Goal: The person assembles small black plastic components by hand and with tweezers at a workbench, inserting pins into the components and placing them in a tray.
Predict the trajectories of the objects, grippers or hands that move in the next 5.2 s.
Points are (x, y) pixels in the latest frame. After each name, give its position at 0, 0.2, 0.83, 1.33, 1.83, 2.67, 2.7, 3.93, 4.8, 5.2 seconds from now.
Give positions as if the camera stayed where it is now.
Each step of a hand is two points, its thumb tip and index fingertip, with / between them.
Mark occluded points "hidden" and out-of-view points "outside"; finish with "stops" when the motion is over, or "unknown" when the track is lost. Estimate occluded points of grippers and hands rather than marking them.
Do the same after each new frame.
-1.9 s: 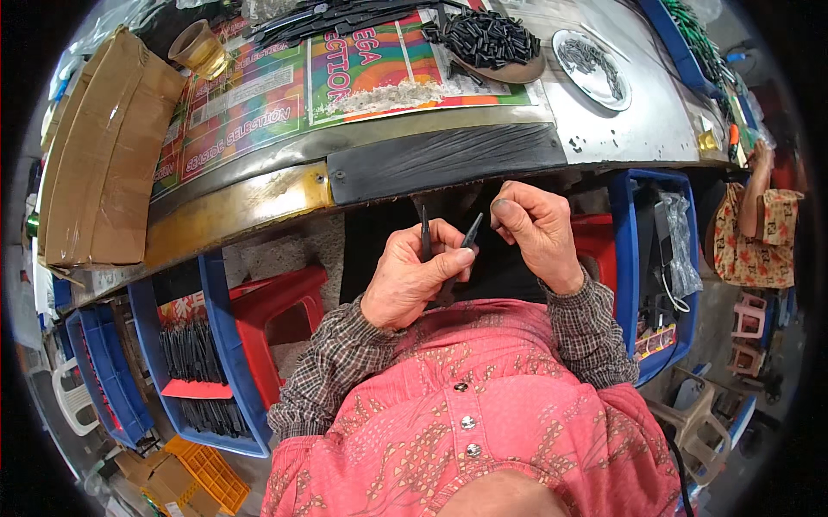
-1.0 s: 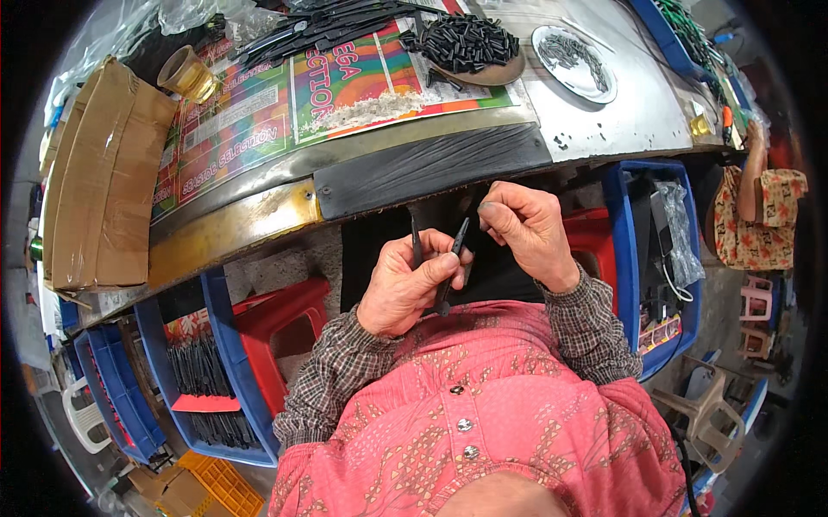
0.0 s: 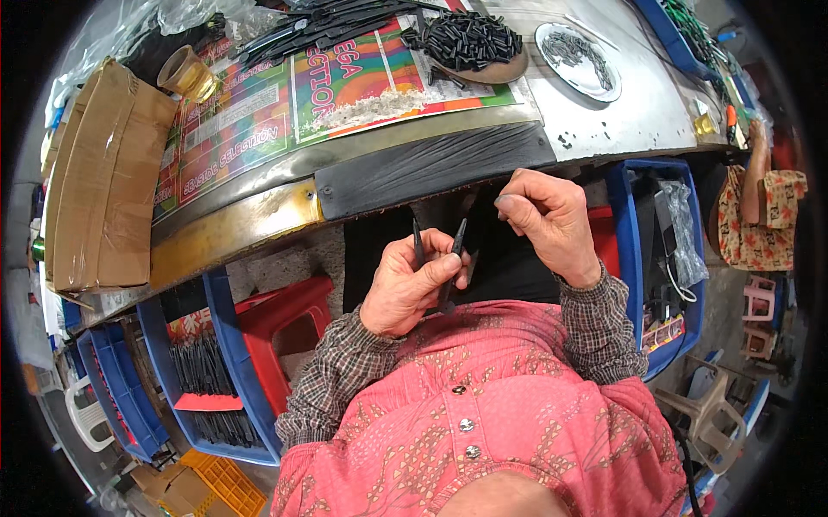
black two-legged plastic compass body: (448, 264) (446, 263) (445, 259) (437, 269) (440, 267) (445, 271) (444, 271) (245, 169) (239, 165) (288, 189)
left hand: (457, 257)/(462, 254) (456, 261)/(457, 255) (462, 271)/(460, 256) (460, 280)/(457, 264) (461, 278)/(459, 263) (468, 280)/(461, 264) (467, 281)/(462, 264) (244, 174)/(237, 162) (254, 166)/(252, 162) (301, 196)/(297, 188)
right hand: (496, 202)/(504, 207) (492, 205)/(500, 210) (513, 183)/(518, 187) (494, 209)/(504, 206) (489, 218)/(498, 214) (466, 238)/(478, 235) (465, 236)/(477, 234) (465, 191)/(481, 190) unknown

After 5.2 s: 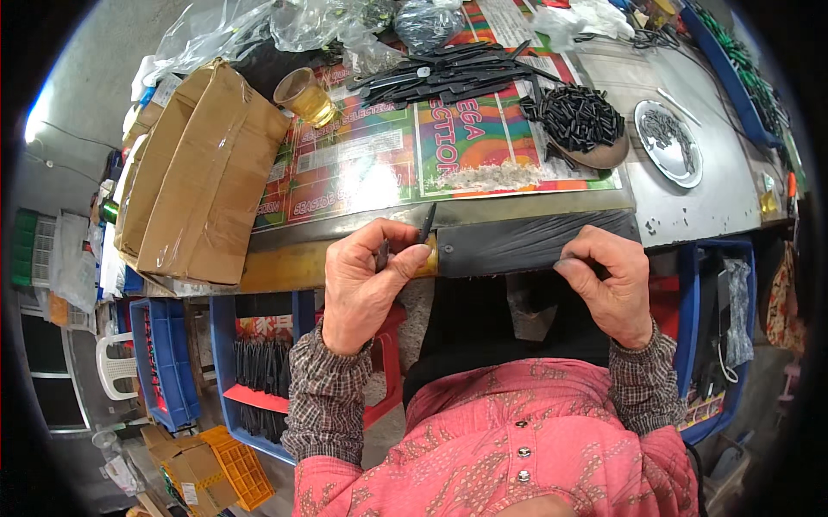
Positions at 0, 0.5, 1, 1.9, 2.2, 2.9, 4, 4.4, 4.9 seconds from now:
black two-legged plastic compass body: (411, 240) (439, 279) (464, 300) (496, 332) (503, 330) (510, 344) (495, 337) (378, 257) (317, 190)
left hand: (424, 251)/(420, 241) (452, 286)/(440, 273) (475, 305)/(462, 290) (468, 319)/(481, 313) (495, 336)/(498, 323) (502, 349)/(503, 346) (490, 344)/(484, 332) (381, 260)/(375, 249) (313, 201)/(308, 189)
right hand: (556, 266)/(567, 262) (540, 284)/(552, 278) (517, 289)/(530, 280) (549, 275)/(555, 286) (538, 289)/(545, 291) (533, 312)/(554, 317) (540, 307)/(544, 314) (548, 297)/(557, 296) (562, 276)/(575, 274)

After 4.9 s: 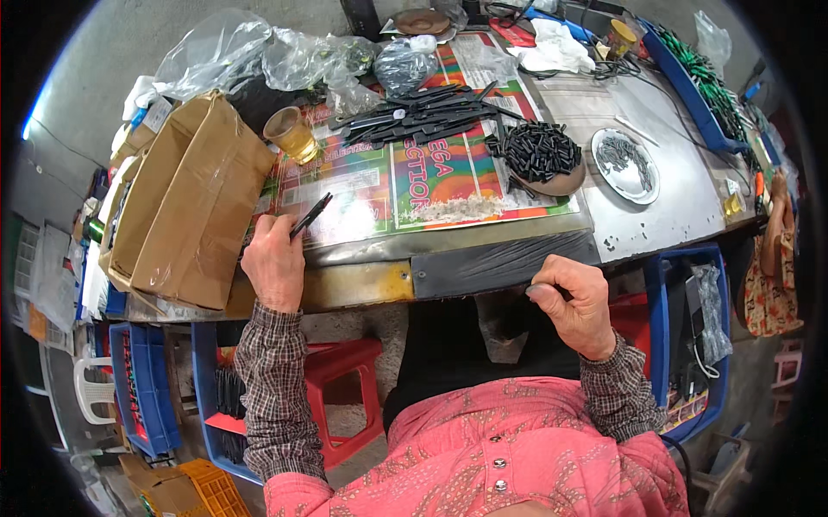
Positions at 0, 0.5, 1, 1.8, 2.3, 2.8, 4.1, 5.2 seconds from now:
black two-legged plastic compass body: hidden hidden (463, 92) (448, 120) (463, 201) (455, 230) (420, 280) (408, 284)
left hand: (299, 231)/(295, 220) (428, 140)/(424, 128) (470, 121)/(465, 110) (464, 118)/(461, 108) (475, 214)/(480, 212) (472, 238)/(456, 208) (429, 287)/(433, 271) (415, 297)/(418, 281)
right hand: (525, 291)/(537, 289) (540, 270)/(551, 269) (546, 260)/(556, 259) (548, 257)/(558, 254) (563, 220)/(572, 218) (557, 229)/(565, 224) (574, 162)/(574, 153) (563, 163)/(563, 152)

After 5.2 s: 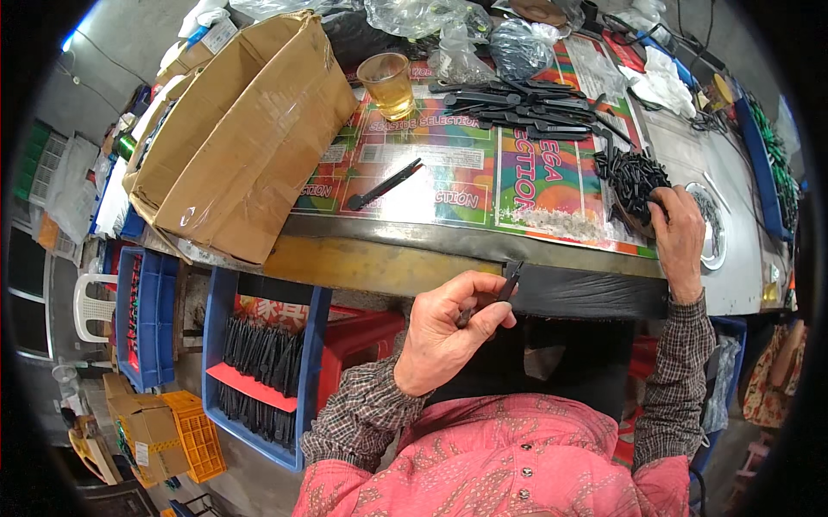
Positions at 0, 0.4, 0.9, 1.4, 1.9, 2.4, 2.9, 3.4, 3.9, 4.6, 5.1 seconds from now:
black two-legged plastic compass body: (498, 293) (503, 297) (508, 300) (533, 317) (536, 318) (542, 338) (534, 339) (518, 338) (538, 349) (547, 345) (550, 358)
right hand: (658, 205)/(660, 194) (659, 204)/(661, 197) (622, 262)/(627, 250) (558, 333)/(564, 318) (561, 338)/(566, 323) (591, 319)/(589, 304) (629, 267)/(635, 254) (687, 241)/(690, 234) (703, 242)/(701, 241) (695, 258)/(696, 256) (611, 333)/(610, 327)

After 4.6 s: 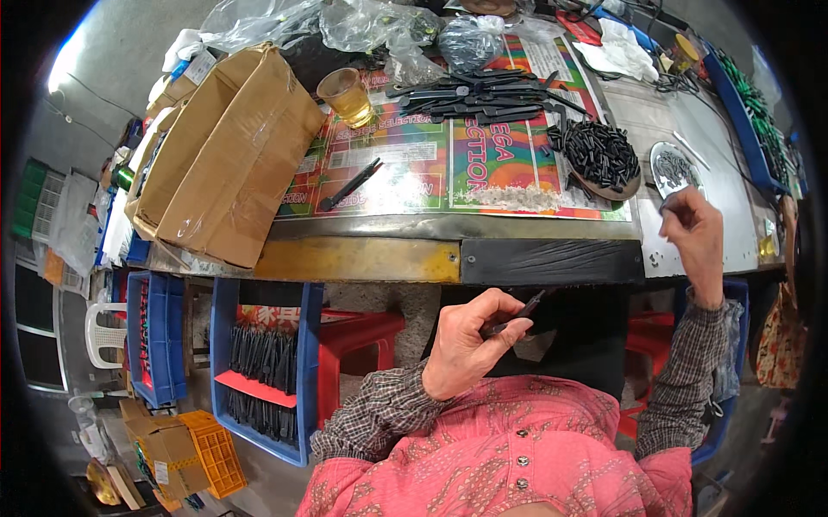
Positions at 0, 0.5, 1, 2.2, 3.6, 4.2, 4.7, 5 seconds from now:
black two-legged plastic compass body: (515, 315) (517, 327) (522, 338) (521, 328) (504, 308) (508, 324) (514, 329) (518, 336)
small black plastic cap: hidden hidden hidden hidden (621, 192) (560, 289) (549, 302) (542, 314)
left hand: (524, 322)/(518, 314) (524, 334)/(521, 323) (521, 340)/(518, 330) (519, 332)/(519, 323) (504, 314)/(499, 302) (512, 330)/(511, 322) (515, 336)/(513, 327) (520, 339)/(521, 328)
right hand: (669, 216)/(669, 213) (575, 296)/(572, 289) (565, 310)/(557, 302) (556, 303)/(554, 298) (631, 200)/(628, 184) (566, 292)/(563, 277) (552, 305)/(548, 293) (547, 319)/(542, 307)

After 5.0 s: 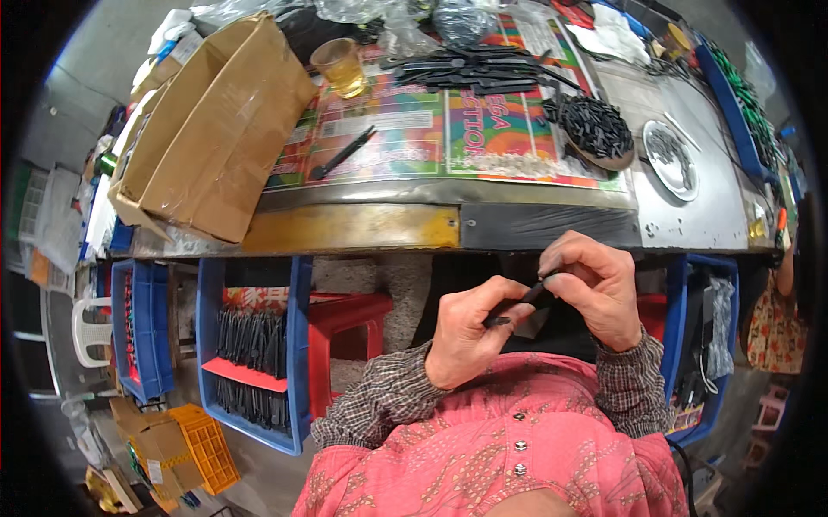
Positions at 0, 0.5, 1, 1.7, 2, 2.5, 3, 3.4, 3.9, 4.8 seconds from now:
right hand: (550, 283)/(545, 270) (534, 289)/(541, 279) (526, 287)/(536, 279) (529, 276)/(538, 274) (527, 275)/(539, 273) (531, 279)/(542, 275) (534, 280)/(539, 275) (532, 279)/(538, 274) (532, 267)/(538, 266) (532, 264)/(536, 263)

